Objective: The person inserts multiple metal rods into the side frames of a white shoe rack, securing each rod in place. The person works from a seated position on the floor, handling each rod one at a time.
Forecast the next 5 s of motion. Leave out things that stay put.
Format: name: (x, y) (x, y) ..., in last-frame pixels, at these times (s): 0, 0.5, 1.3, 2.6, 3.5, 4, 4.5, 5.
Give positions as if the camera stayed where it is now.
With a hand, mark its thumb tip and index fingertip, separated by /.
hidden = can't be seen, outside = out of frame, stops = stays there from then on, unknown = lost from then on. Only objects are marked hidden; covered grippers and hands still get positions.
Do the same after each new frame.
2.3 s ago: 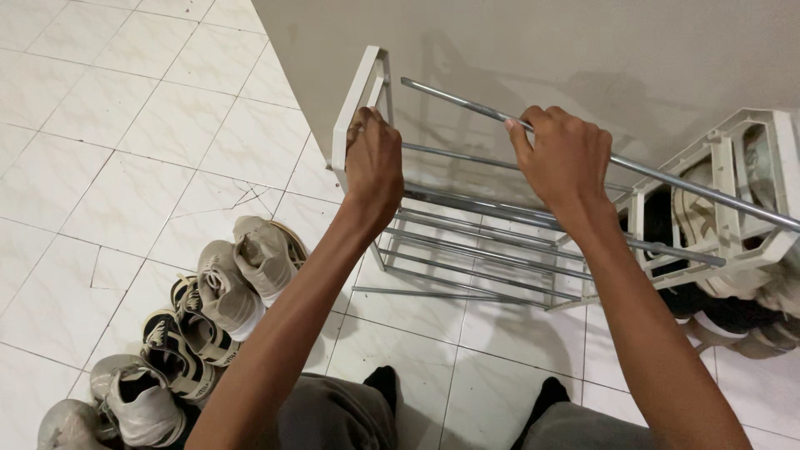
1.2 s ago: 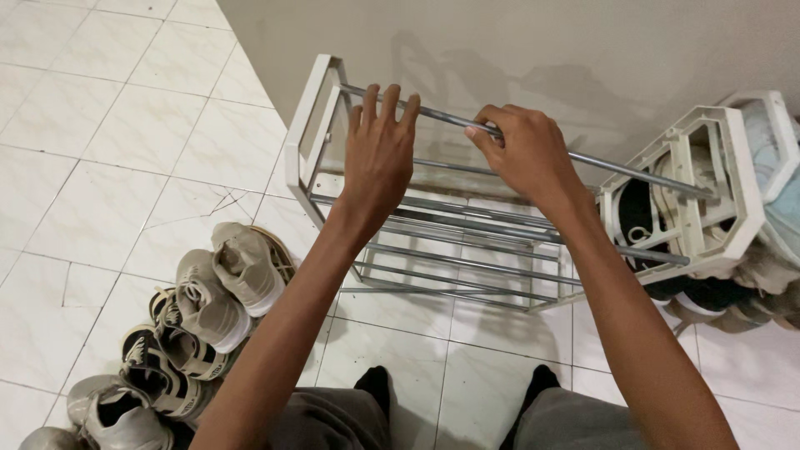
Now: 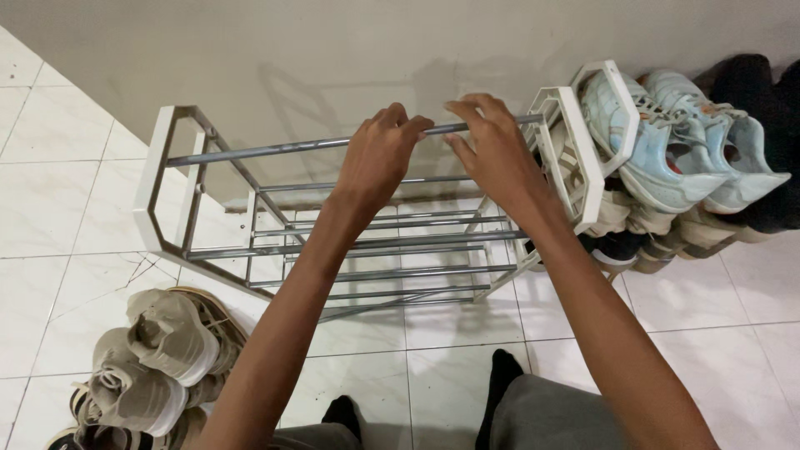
silver metal rod: (356, 140) (356, 141) (362, 137) (376, 131) (378, 134) (374, 124) stops
white shoe rack with metal bars: (381, 231) (381, 231) (381, 231) (395, 230) (398, 219) stops
left hand: (416, 134)/(426, 124) (413, 133)/(423, 126) (418, 131)/(428, 122) (446, 120)/(442, 117) (454, 119)/(448, 121) (456, 119)/(453, 115) (455, 121)/(454, 127) (469, 125)/(463, 120)
right hand: (450, 134)/(449, 110) (478, 158)/(477, 120) (476, 164)/(481, 121) (514, 167)/(535, 131) (497, 178)/(524, 135) (492, 180)/(519, 140) stops

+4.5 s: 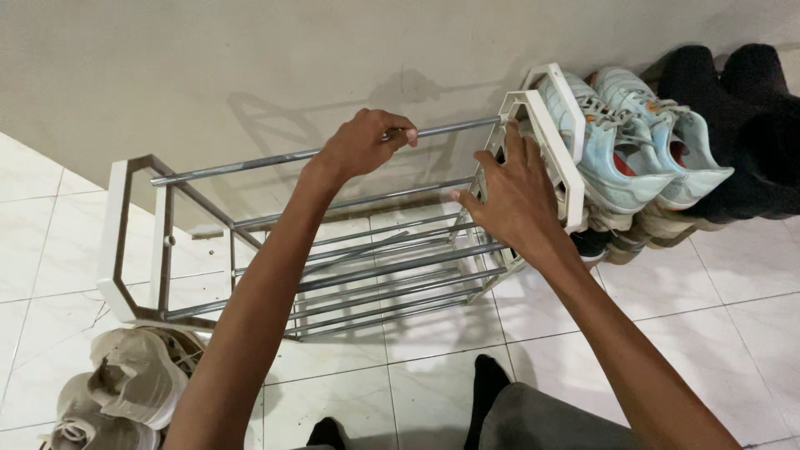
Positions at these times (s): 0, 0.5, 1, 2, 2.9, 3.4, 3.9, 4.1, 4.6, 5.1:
silver metal rod: (329, 150) (329, 148) (332, 151) (335, 152) (336, 148) (330, 154) (343, 169) (354, 171) (372, 160) (351, 150)
white shoe rack with metal bars: (360, 245) (363, 241) (367, 238) (373, 240) (373, 236) (368, 242) (369, 290) (369, 290) (386, 274) (345, 283)
left hand: (413, 137)/(414, 143) (428, 140)/(423, 134) (437, 133)/(432, 136) (443, 133)/(423, 140) (448, 136)/(449, 127) (443, 135)/(441, 130) (361, 144)/(367, 139) (279, 173)/(284, 167) (241, 218)/(237, 208) (190, 222)/(153, 183)
right hand: (455, 198)/(480, 153) (454, 195)/(476, 155) (454, 198)/(477, 161) (455, 201)/(480, 165) (454, 199)/(479, 166) (452, 200)/(477, 168) (439, 187)/(458, 156) (363, 205)/(372, 175) (226, 202)/(185, 170) (205, 174)/(161, 157)

